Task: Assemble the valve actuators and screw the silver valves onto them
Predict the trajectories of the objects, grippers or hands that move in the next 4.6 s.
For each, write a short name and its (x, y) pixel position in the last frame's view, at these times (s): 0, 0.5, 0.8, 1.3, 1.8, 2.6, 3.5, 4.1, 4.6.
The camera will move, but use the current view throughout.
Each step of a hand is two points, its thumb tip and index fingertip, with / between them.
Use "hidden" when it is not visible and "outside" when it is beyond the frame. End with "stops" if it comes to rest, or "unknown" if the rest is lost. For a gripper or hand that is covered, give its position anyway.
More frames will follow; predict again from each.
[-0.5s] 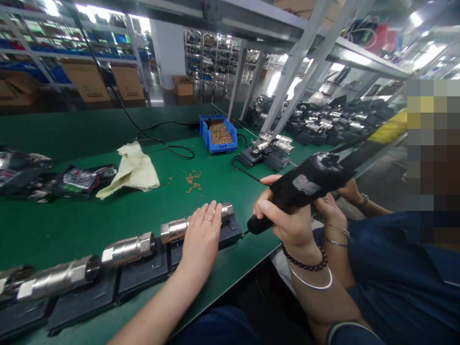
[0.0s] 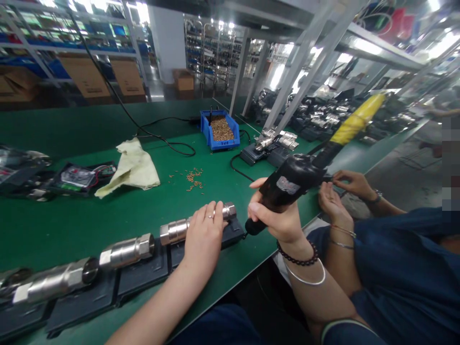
black electric screwdriver: (289, 184) (275, 145) (226, 156) (318, 154) (348, 186) (314, 201) (259, 163) (229, 164) (220, 167)
dark actuator with silver valve: (229, 222) (238, 230) (247, 235) (237, 240) (237, 240) (237, 240) (240, 235) stops
left hand: (220, 217)/(221, 203) (230, 226)/(232, 213) (242, 233)/(241, 218) (206, 223)/(206, 215) (205, 232)/(211, 237) (208, 234)/(209, 240) (252, 265)/(256, 252) (248, 262)/(256, 247) (250, 262)/(256, 247)
right hand: (246, 205)/(248, 187) (249, 149)/(257, 139) (210, 157)/(215, 149) (291, 160)/(295, 154) (316, 190)/(322, 188) (287, 220)/(290, 174) (224, 189)/(226, 167) (207, 184)/(207, 169) (199, 191)/(201, 179)

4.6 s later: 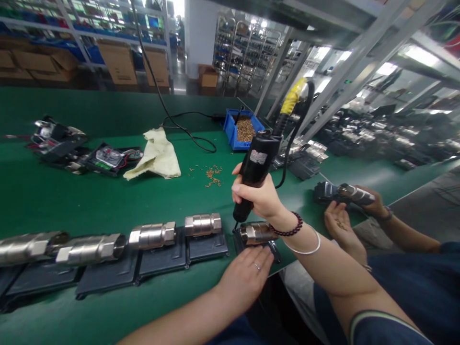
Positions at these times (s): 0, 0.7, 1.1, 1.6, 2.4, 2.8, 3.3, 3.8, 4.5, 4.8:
black electric screwdriver: (256, 168) (254, 172) (251, 173) (250, 148) (432, 173) outside outside (348, 172) (311, 172) (320, 169)
left hand: (266, 270)/(274, 256) (265, 270)/(273, 256) (267, 270)/(273, 255) (267, 269)/(272, 255) (236, 233)/(233, 226) (245, 239)/(250, 241) (249, 245)/(241, 223) (243, 254)/(272, 249) (246, 254)/(274, 249) (244, 259)/(267, 252)
right hand: (231, 189)/(233, 176) (229, 192)/(229, 178) (228, 194)/(228, 181) (237, 150)/(241, 139) (377, 186)/(387, 157) outside (455, 204)/outside (319, 177)/(318, 163) (290, 186)/(290, 177) (297, 181)/(290, 163)

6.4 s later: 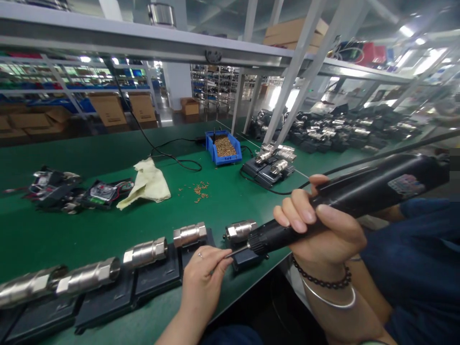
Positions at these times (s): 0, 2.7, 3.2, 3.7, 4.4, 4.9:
black electric screwdriver: (352, 198) (305, 256) (243, 172) (251, 172) (284, 198) (266, 203)
right hand: (320, 209)/(315, 180) (325, 204)/(306, 198) (227, 171)/(233, 165) (234, 170)/(240, 162) (286, 197)/(284, 175) (249, 221)/(247, 194)

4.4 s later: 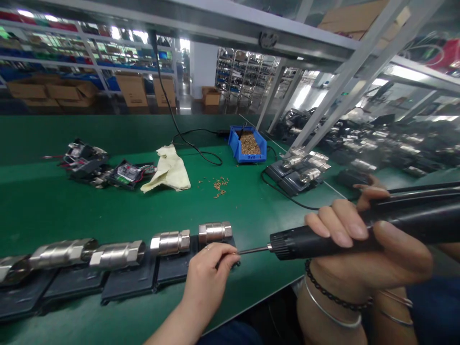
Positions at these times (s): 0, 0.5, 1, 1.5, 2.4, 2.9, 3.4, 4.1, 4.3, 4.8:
black electric screwdriver: (374, 225) (366, 231) (307, 218) (283, 214) (398, 253) (379, 238) (321, 174) (264, 182) (263, 182) (258, 183)
dark actuator with silver valve: (216, 239) (216, 239) (222, 242) (225, 243) (219, 243) (224, 242) (252, 254) (255, 257) stops
left hand: (239, 247)/(238, 256) (228, 254)/(234, 250) (219, 234)/(221, 235) (220, 233)/(222, 231) (231, 268)/(235, 246) (225, 252)/(227, 231) (261, 280)/(270, 265) (267, 291)/(273, 275) stops
right hand: (383, 226)/(374, 196) (328, 246)/(327, 212) (256, 236)/(261, 216) (245, 244)/(241, 212) (412, 262)/(397, 220) (374, 245)/(367, 207) (277, 183)/(283, 165) (243, 196)/(244, 181) (241, 197)/(242, 182) (239, 201)/(236, 185)

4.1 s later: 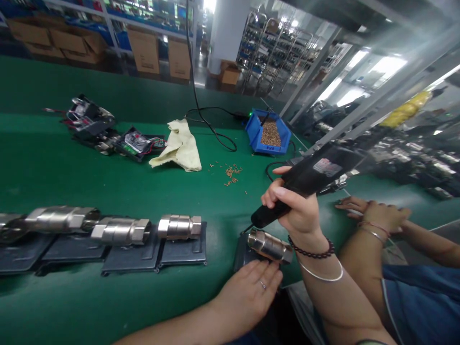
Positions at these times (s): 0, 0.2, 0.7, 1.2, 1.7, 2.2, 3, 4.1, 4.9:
black electric screwdriver: (305, 178) (305, 177) (296, 178) (297, 163) outside hidden (367, 202) (288, 158) (341, 172)
dark actuator with silver valve: (264, 254) (264, 254) (264, 253) (259, 246) (262, 242) (262, 242) (252, 236) (251, 239) (257, 243)
left hand: (272, 289)/(281, 274) (271, 288)/(281, 274) (271, 286)/(281, 272) (267, 281)/(275, 263) (257, 254)/(264, 251) (285, 263)/(278, 262) (254, 262)/(260, 255) (251, 267)/(258, 256) (252, 258)/(258, 258)
right hand: (274, 190)/(277, 172) (270, 191)/(273, 173) (267, 195)/(264, 175) (283, 159)/(290, 153) (429, 202)/(450, 190) unknown

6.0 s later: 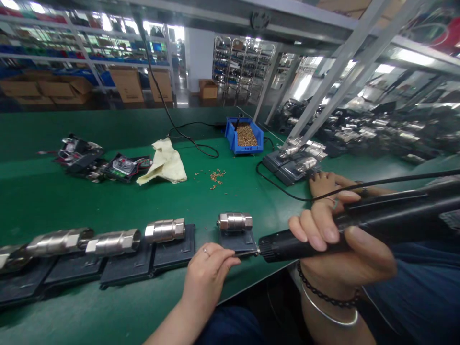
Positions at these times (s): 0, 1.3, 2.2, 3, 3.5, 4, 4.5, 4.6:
black electric screwdriver: (363, 222) (248, 214) hidden (290, 196) (390, 226) (387, 232) (375, 226) (369, 223)
dark actuator with silver valve: (169, 242) (169, 242) (169, 242) (192, 238) (226, 229) stops
right hand: (352, 228)/(346, 200) (213, 253)/(214, 241) unknown

